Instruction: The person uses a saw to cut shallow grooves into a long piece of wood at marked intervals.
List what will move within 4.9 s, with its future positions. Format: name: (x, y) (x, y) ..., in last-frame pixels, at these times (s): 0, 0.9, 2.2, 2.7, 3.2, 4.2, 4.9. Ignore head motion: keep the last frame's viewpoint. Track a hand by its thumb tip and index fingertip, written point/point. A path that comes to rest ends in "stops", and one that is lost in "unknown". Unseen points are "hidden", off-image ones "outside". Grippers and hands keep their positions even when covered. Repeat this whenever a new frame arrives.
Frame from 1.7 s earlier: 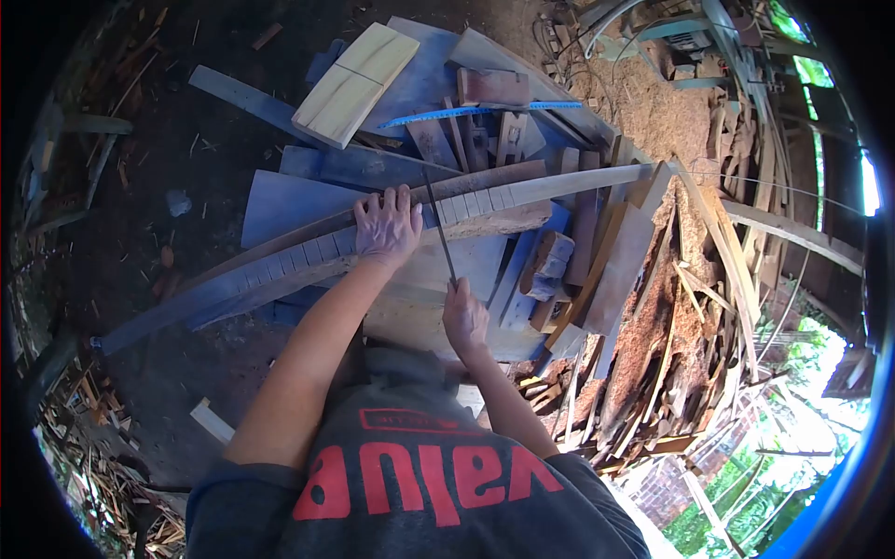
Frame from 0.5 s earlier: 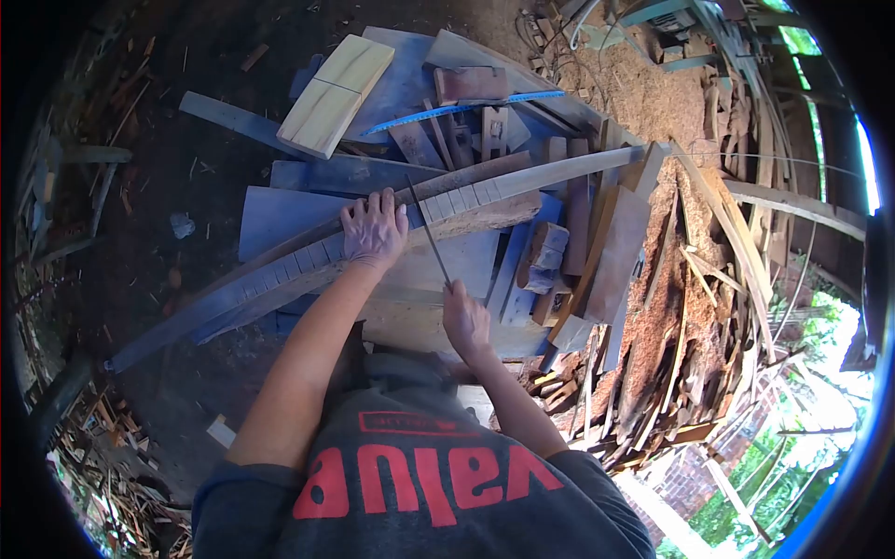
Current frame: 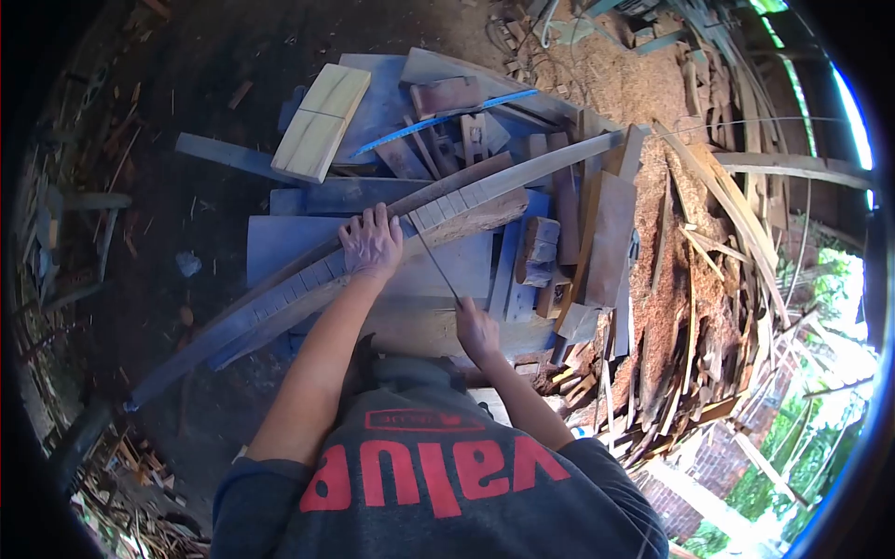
long grooved wooden strip: (392, 231) (425, 227) (446, 209) (402, 229) (376, 241) (395, 225) (411, 221)
thin dark hand saw: (438, 266) (491, 264) (445, 206) (460, 262) (403, 250) (432, 214) (420, 195)
left hand: (394, 221)/(381, 204) (412, 272)/(420, 240) (344, 282)/(334, 251) (351, 269)/(341, 233) (358, 270)/(346, 235) (415, 234)/(396, 204) (420, 233)/(393, 195)
right hand: (457, 308)/(463, 308) (496, 320)/(501, 320) (461, 232)/(462, 228) (464, 317)/(468, 320) (421, 307)/(428, 307) (450, 272)/(459, 275) (443, 250)/(449, 247)

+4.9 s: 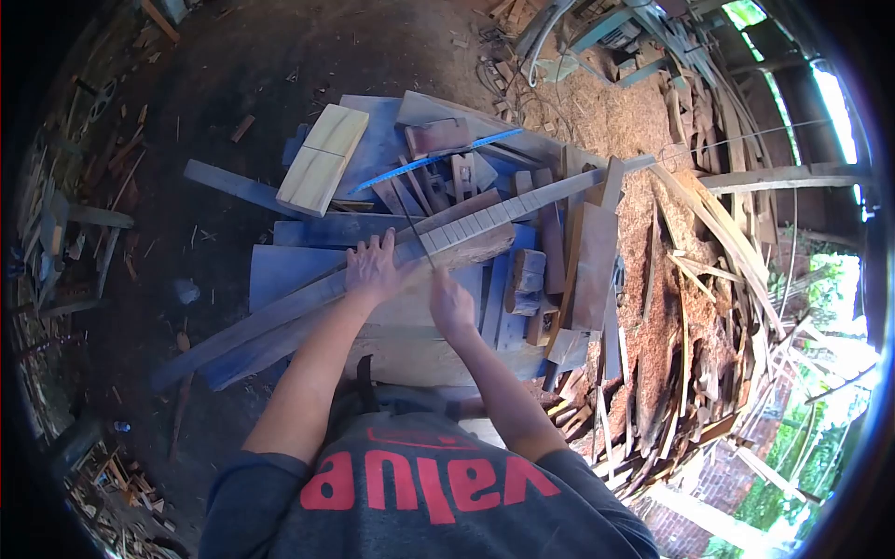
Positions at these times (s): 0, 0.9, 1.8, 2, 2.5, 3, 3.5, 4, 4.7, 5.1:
long grooved wooden strip: (406, 253) (417, 247) (410, 253) (411, 252) (383, 263) (327, 295) (375, 268) (379, 269) stops
thin dark hand saw: (414, 229) (416, 226) (432, 261) (428, 257) (472, 341) (444, 295) (430, 265) (402, 267) (381, 253) (388, 262)
left hand: (414, 264)/(389, 229) (417, 263)/(391, 229) (415, 264)/(392, 230) (416, 264)/(391, 231) (404, 269)/(389, 241) (336, 311)/(323, 284) (370, 286)/(368, 259) (374, 282)/(370, 262) (374, 272)/(371, 259) (380, 271)/(374, 263)
right hand: (436, 280)/(441, 278) (430, 273)/(435, 267) (441, 300)/(446, 292) (444, 301)/(446, 294) (485, 390)/(486, 387) (455, 348)/(460, 347) (440, 318)/(447, 320) (418, 321)/(427, 322) (404, 300)/(405, 293) (406, 306)/(406, 293)

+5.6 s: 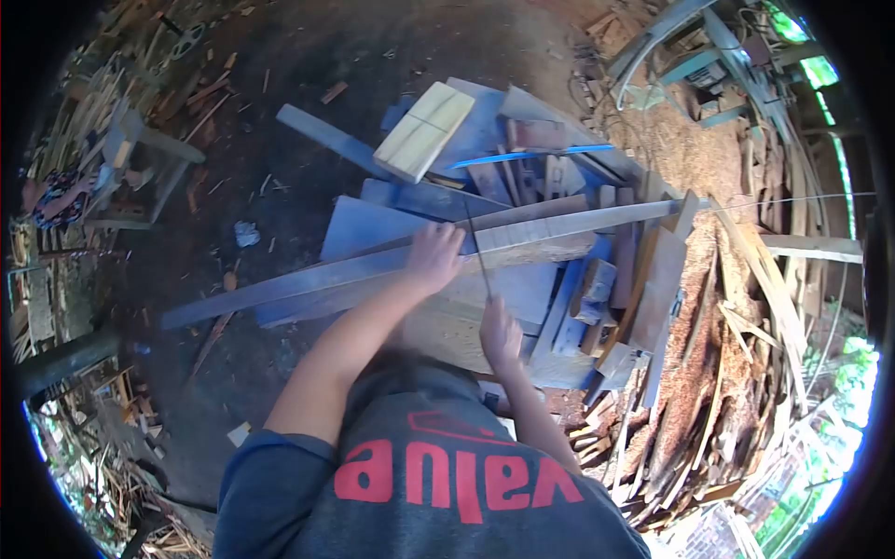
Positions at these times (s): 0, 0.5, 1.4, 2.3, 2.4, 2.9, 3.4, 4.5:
thin dark hand saw: (478, 250) (479, 263) (472, 227) (468, 214) (477, 248) (481, 273) (476, 242) (479, 253)
right hand: (487, 306)/(493, 306) (488, 310)/(493, 310) (479, 279)/(485, 284) (479, 276)/(484, 278) (486, 301)/(490, 302) (489, 322)/(494, 321) (483, 295)/(489, 296) (487, 307)/(493, 305)

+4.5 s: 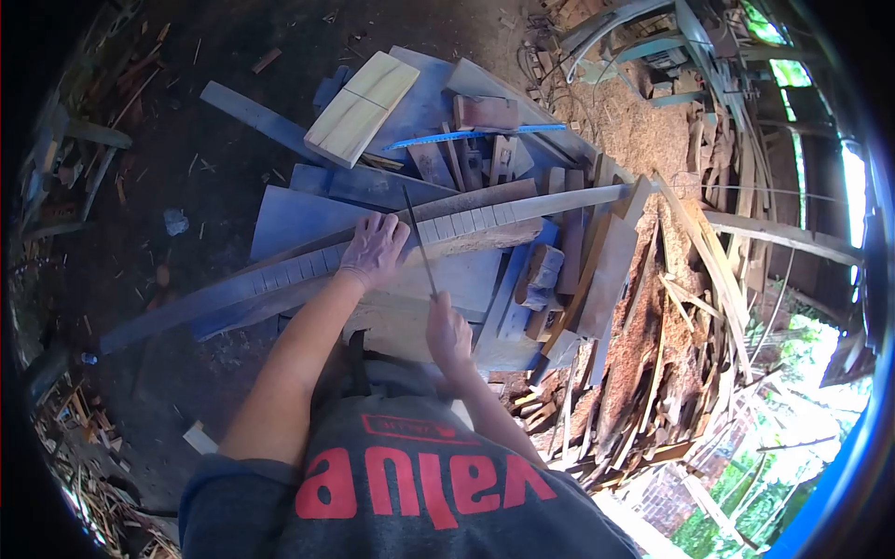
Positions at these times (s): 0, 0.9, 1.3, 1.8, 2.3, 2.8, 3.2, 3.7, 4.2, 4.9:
thin dark hand saw: (421, 246) (418, 232) (419, 241) (408, 202) (409, 204) (418, 236) (417, 231) (423, 257) (420, 241) (421, 250)
right hand: (432, 305)/(438, 301) (429, 290)/(436, 287) (429, 299)/(436, 299) (422, 267)/(427, 267) (421, 263)/(428, 262) (429, 295)/(435, 294) (429, 290)/(434, 290) (433, 312)/(439, 312) (428, 294)/(434, 294) (429, 302)/(435, 302)

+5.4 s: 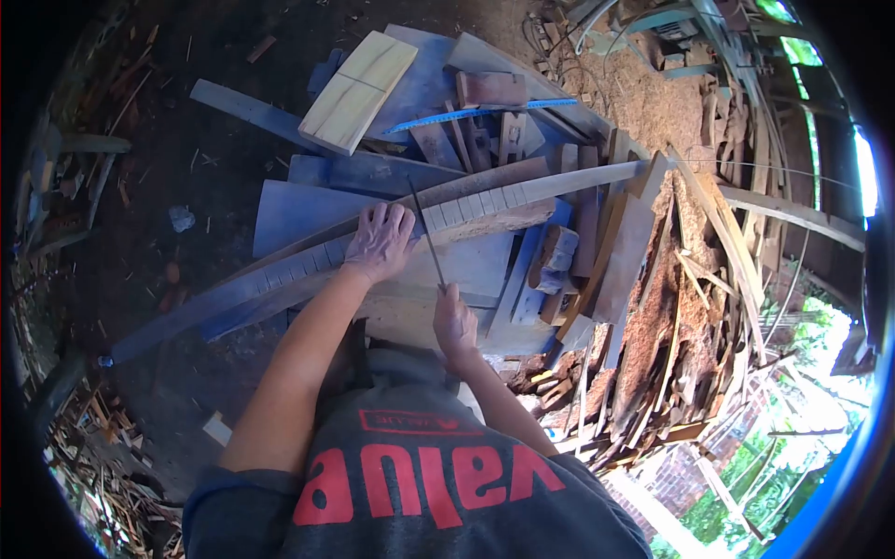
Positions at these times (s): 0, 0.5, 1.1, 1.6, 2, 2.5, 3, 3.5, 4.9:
thin dark hand saw: (427, 235) (423, 214) (427, 238) (428, 241) (428, 243) (425, 229) (412, 191) (412, 186) (426, 228)
right hand: (438, 295)/(446, 295) (434, 274)/(441, 278) (435, 296)/(445, 300) (439, 295)/(447, 297) (444, 302)/(451, 302) (437, 282)/(442, 280) (429, 251)/(434, 250) (428, 252)/(431, 247) (439, 282)/(444, 278)

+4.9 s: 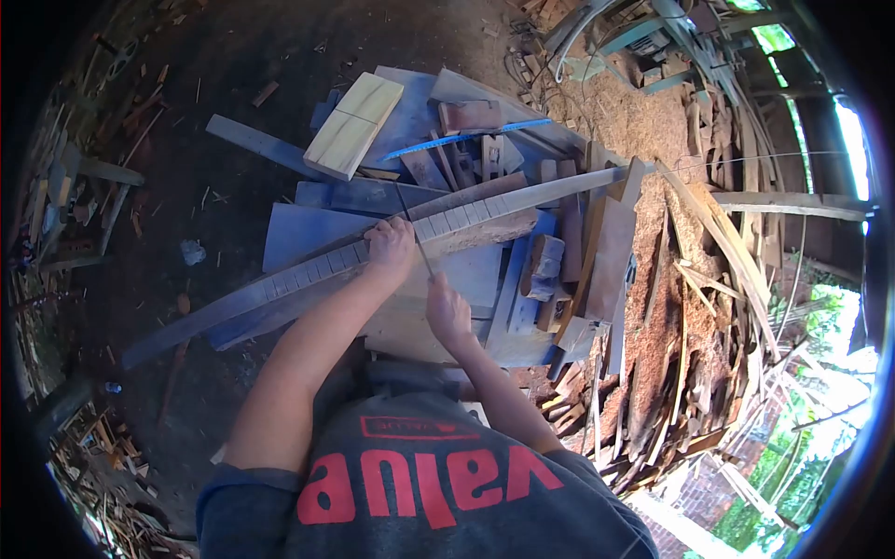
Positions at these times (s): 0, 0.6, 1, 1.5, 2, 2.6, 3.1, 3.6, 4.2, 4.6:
thin dark hand saw: (417, 239) (403, 206) (403, 204) (411, 220) (416, 237) (404, 208) (408, 214) (418, 243) (403, 205) (403, 206)
right hand: (431, 287)/(436, 284) (419, 259)/(425, 258) (418, 258)/(423, 255) (427, 276)/(433, 273) (430, 279)/(437, 277) (420, 262)/(426, 261) (425, 270)/(432, 269) (432, 288)/(438, 289) (421, 257)/(427, 255) (422, 257)/(427, 256)

